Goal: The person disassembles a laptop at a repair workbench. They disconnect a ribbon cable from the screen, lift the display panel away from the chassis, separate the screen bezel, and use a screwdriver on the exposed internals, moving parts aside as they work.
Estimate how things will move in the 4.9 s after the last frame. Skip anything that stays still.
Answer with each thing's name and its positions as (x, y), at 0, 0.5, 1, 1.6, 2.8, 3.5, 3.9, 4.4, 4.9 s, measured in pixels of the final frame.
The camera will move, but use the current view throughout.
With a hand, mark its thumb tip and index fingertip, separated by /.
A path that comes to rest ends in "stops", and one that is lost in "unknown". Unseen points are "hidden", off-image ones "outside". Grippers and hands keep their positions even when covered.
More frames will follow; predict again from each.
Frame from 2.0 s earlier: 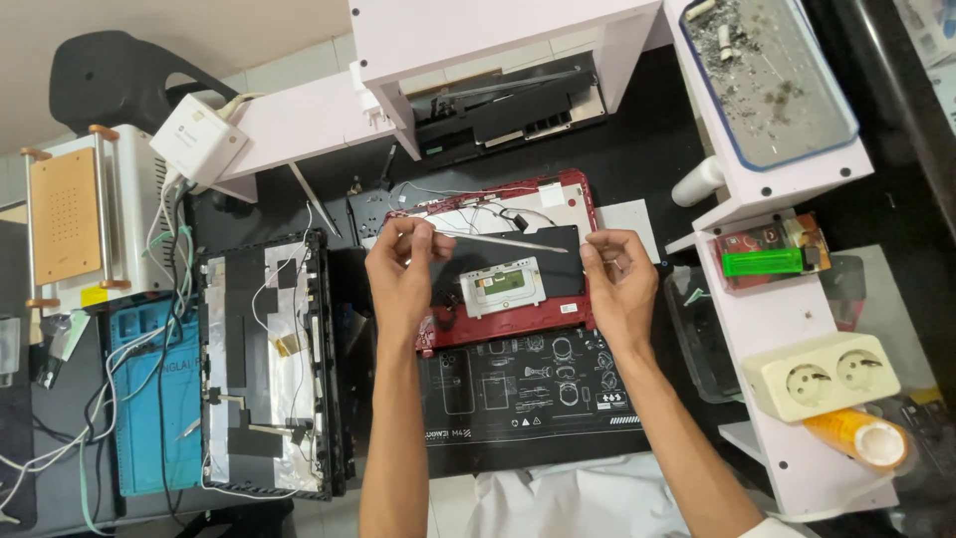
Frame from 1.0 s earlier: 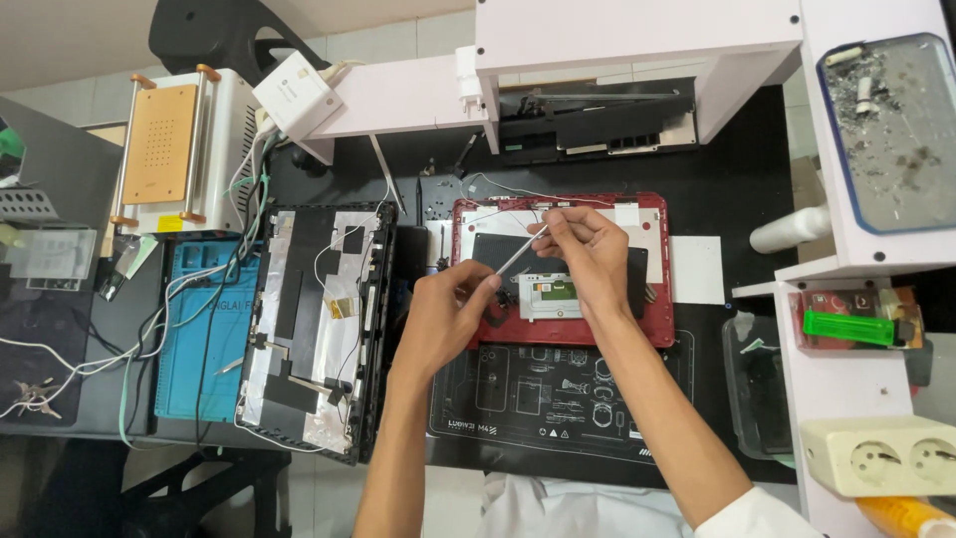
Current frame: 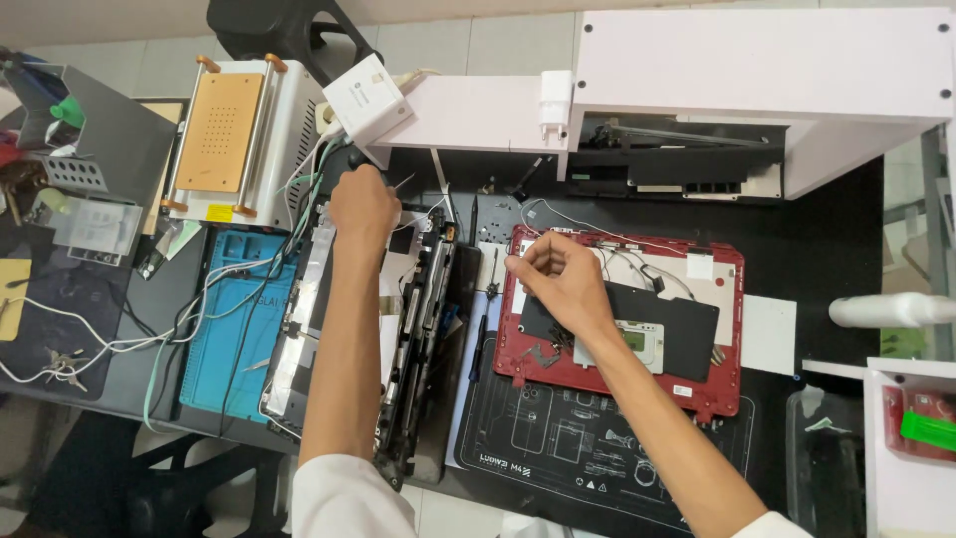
thin silver metal strip: (397, 187) (408, 167) (419, 156) (440, 160) (450, 176) stops
left hand: (391, 194)/(376, 191) (392, 188)/(389, 178) (408, 177)/(402, 171) (438, 171)/(415, 172) (559, 253)/(549, 230) (783, 463)/(788, 453) (752, 456)/(752, 449) (740, 457)/(739, 449) (725, 456)/(725, 445)
right hand: (511, 262)/(527, 270) (451, 286)/(465, 244) (452, 279)/(468, 243) (449, 284)/(465, 250) (637, 346)/(636, 347) (816, 446)/(817, 447) (817, 444)/(823, 443) (812, 427)/(850, 406) (811, 428)/(859, 411)

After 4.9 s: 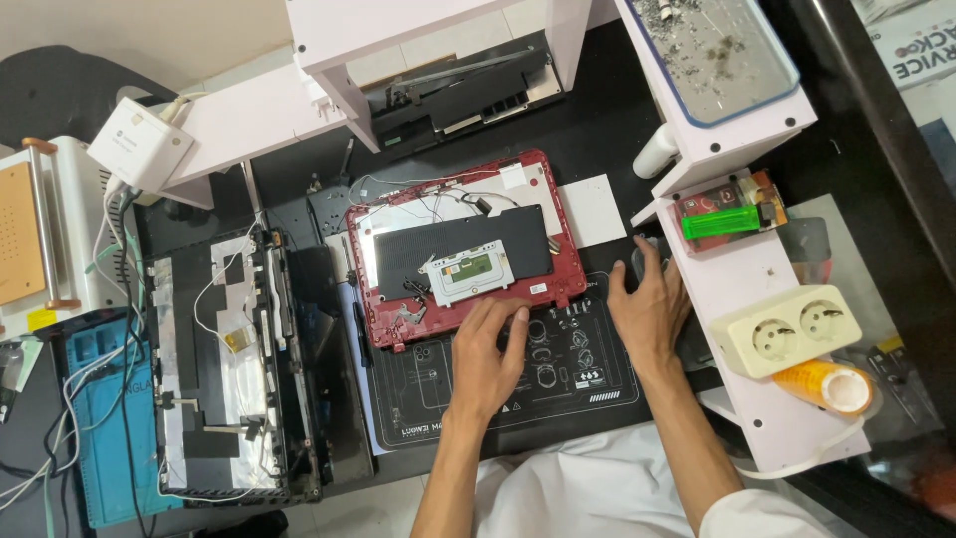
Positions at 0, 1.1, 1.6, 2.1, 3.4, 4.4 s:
black-handled screwdriver: (360, 320) (360, 320) (360, 320) (360, 320) (360, 320) (399, 384)
left hand: (522, 313)/(523, 306) (391, 386)/(370, 374) (398, 391)/(375, 378) (398, 389)/(365, 380) (395, 386)/(364, 377) (373, 436)/(361, 426)
right hand: (619, 268)/(642, 237) (586, 287)/(585, 258) (586, 284)/(580, 257) (586, 284)/(577, 259) (585, 268)/(577, 250) (585, 270)/(579, 247)

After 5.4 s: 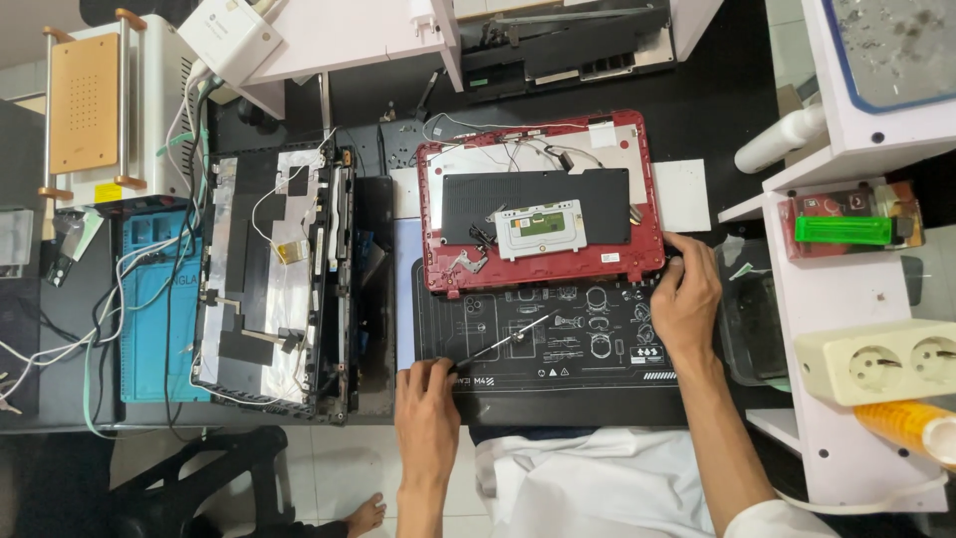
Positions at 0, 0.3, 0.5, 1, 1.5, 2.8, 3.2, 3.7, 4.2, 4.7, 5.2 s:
red laptop cover holding touchpad and loose parts: (539, 202) (539, 202) (539, 202) (539, 202) (539, 202) (539, 202) (539, 202) (539, 202) (539, 202) (540, 196) (564, 176)
black-handled screwdriver: (493, 345) (464, 358) (462, 360) (452, 356) (517, 335) (529, 329) (410, 295) (406, 256) stops
left hand: (450, 379)/(448, 362) (416, 399)/(413, 382) (415, 407)/(411, 390) (413, 405)/(410, 389) (474, 372)/(476, 357) (494, 370)/(494, 358) (411, 328)/(404, 323) (408, 279)/(400, 275) (406, 260)/(401, 253) (441, 233)/(423, 226) (449, 214)/(442, 203)
right hand: (677, 261)/(667, 236) (682, 257)/(672, 234) (682, 257)/(671, 234) (672, 264)/(672, 251) (541, 339)/(531, 314) (558, 317)/(542, 282) (649, 248)/(664, 227) (653, 240)/(667, 211) (654, 228)/(671, 195) (635, 212)/(660, 179) (660, 194)/(688, 165)

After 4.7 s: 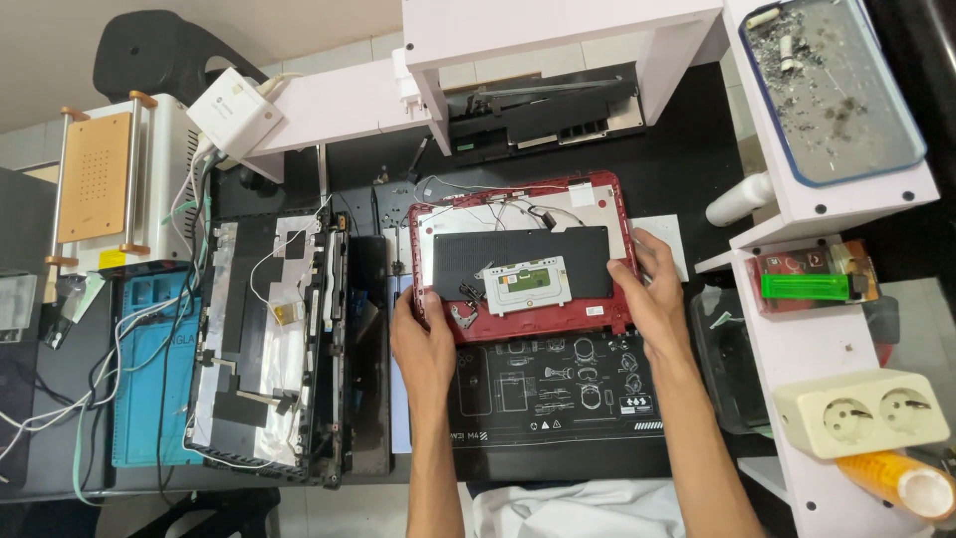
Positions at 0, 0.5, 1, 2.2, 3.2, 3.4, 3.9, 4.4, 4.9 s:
red laptop cover holding touchpad and loose parts: (523, 256) (545, 235) (553, 213) (548, 208) stops
black foil-lined laptop lid assembly: (264, 341) (264, 341) (264, 341) (264, 341) (264, 341) (264, 341) (259, 352) stops
left hand: (430, 294)/(413, 285) (437, 275)/(431, 262) (450, 256)/(442, 242) (449, 255)/(439, 239) (281, 420)/(270, 407) (233, 463)/(204, 469) (274, 475)/(263, 486) (289, 478)/(277, 479) (279, 482)/(261, 489)
right hand: (614, 266)/(636, 233) (637, 248)/(661, 219) (638, 228)/(667, 205) (647, 231)/(659, 201) (328, 265)/(320, 249) (268, 245)/(267, 227) (270, 249)/(313, 226) (269, 258)/(306, 244) (277, 267)/(314, 249)

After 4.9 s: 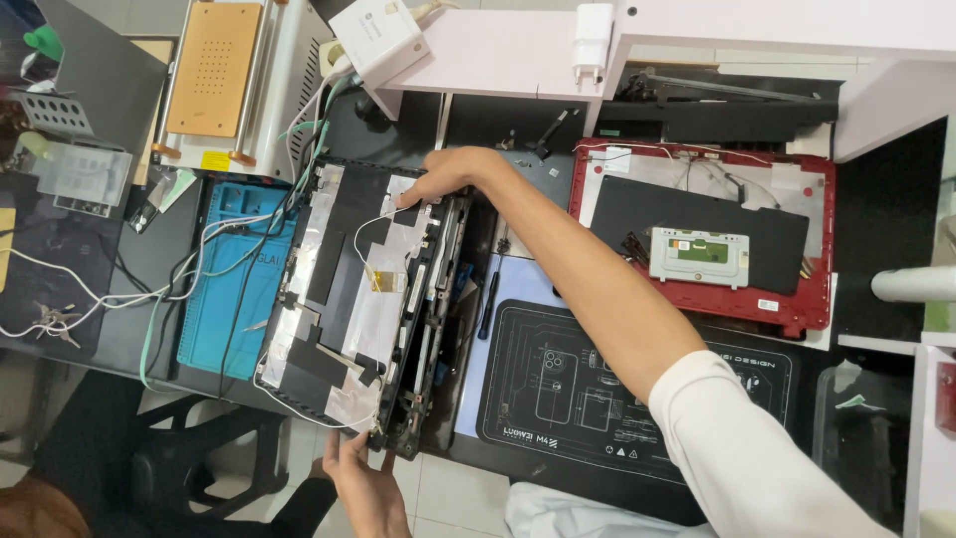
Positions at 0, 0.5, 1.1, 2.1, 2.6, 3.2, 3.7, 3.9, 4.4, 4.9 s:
black foil-lined laptop lid assembly: (358, 299) (355, 302) (358, 305) (371, 303) (372, 304) (387, 308) (392, 313) (389, 312) (384, 316) (322, 325)
left hand: (358, 432)/(330, 429) (337, 422)/(351, 408) (333, 423)/(347, 420) (372, 433)/(384, 448) (365, 436)/(362, 434) (386, 445)/(377, 440) (373, 425)/(359, 430) (372, 426)/(368, 421) (357, 419)/(348, 418) (272, 439)/(277, 422)
right hand: (401, 207)/(434, 195) (403, 214)/(439, 192) (410, 221)/(431, 202) (416, 183)/(408, 167) (420, 184)/(410, 171) (432, 189)/(421, 177) (427, 191)/(426, 185) (407, 204)/(433, 209) (392, 221)/(436, 219) (334, 221)/(385, 219)

